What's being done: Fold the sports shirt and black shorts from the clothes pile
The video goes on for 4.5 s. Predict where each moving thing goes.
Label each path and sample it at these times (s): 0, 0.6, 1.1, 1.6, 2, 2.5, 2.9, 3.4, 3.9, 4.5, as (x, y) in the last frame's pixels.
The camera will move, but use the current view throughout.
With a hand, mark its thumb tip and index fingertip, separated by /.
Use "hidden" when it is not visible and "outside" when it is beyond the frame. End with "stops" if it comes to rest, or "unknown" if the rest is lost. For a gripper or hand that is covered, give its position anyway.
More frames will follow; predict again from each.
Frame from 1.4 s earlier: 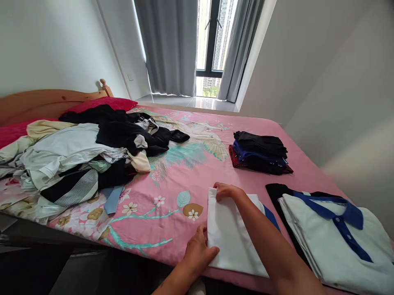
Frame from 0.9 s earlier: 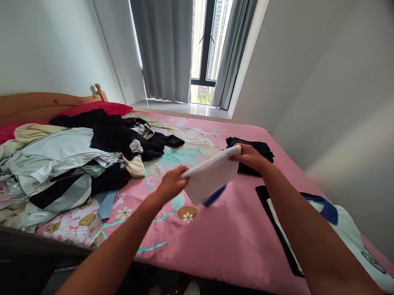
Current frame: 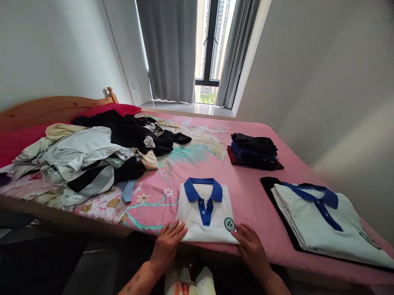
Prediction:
left hand: (173, 238)/(189, 229) (196, 230)/(200, 218) (199, 214)/(204, 208) (200, 216)/(204, 210) (201, 214)/(203, 213) stops
right hand: (240, 239)/(231, 230) (217, 230)/(213, 223) (204, 218)/(209, 215) (208, 218)/(209, 217) (208, 216)/(207, 217) stops

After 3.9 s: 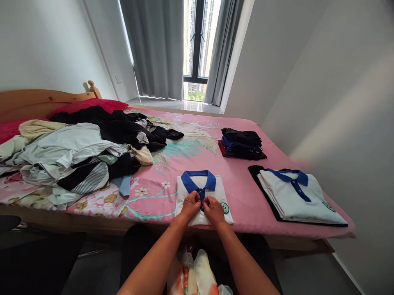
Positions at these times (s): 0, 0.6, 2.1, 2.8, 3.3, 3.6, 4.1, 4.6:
left hand: (198, 202)/(199, 200) (198, 202)/(199, 201) (199, 191)/(200, 185) (198, 192)/(200, 192) (198, 191)/(200, 194) (198, 193)/(199, 193) (196, 191)/(199, 191) (198, 192)/(199, 190)
right hand: (205, 202)/(204, 203) (206, 200)/(204, 202) (204, 192)/(204, 193) (205, 192)/(203, 192) (205, 192)/(202, 191) (203, 192)/(203, 192) (201, 194)/(203, 191) (205, 192)/(203, 191)

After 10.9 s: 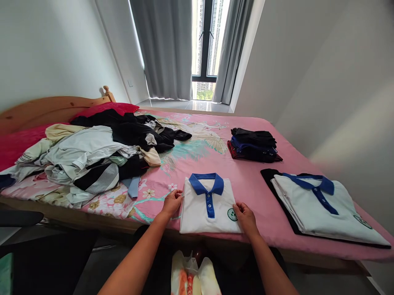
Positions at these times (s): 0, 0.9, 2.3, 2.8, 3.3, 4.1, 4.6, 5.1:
right hand: (234, 205)/(233, 206) (235, 207)/(234, 207) (232, 206)/(233, 211) (228, 185)/(227, 190) (231, 196)/(231, 203) (238, 218)/(239, 228) (234, 218)/(233, 224) (231, 199)/(231, 208)

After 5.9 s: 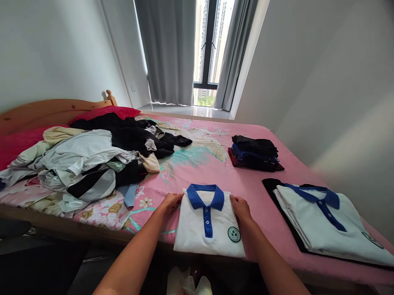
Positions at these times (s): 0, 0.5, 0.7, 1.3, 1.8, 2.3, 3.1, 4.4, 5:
left hand: (188, 191)/(181, 199) (181, 192)/(182, 196) (183, 197)/(182, 200) (195, 214)/(187, 198) (199, 208)/(192, 192) (197, 209)/(188, 194) (193, 240)/(189, 217) (183, 246)/(177, 231) (182, 240)/(180, 248)
right hand: (231, 195)/(230, 203) (231, 195)/(231, 198) (231, 198)/(233, 194) (221, 208)/(226, 198) (214, 204)/(220, 193) (211, 205)/(216, 194) (214, 221)/(221, 206) (249, 253)/(248, 244) (240, 245)/(242, 242)

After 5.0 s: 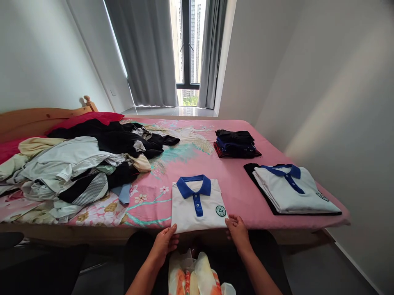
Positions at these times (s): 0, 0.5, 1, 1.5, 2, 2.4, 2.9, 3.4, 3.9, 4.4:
white polo shirt with blue collar: (198, 205) (197, 206) (198, 206) (198, 207) (198, 206) (198, 206) (198, 207) (199, 207) (221, 204) (300, 176)
left hand: (177, 223)/(176, 231) (186, 224)/(188, 212) (176, 222)/(173, 211) (175, 222)/(175, 212) (176, 226)/(175, 213) (176, 226)/(175, 213) (178, 204)/(177, 197) (183, 198)/(181, 197) (205, 195)/(205, 190) (282, 169)/(274, 166)
right hand: (226, 218)/(228, 217) (215, 218)/(214, 206) (226, 223)/(229, 214) (222, 192)/(220, 192) (218, 190)/(220, 192) (220, 192)/(220, 193) (206, 193)/(209, 184) (218, 196)/(218, 198) (240, 194)/(235, 188) (329, 166)/(319, 160)

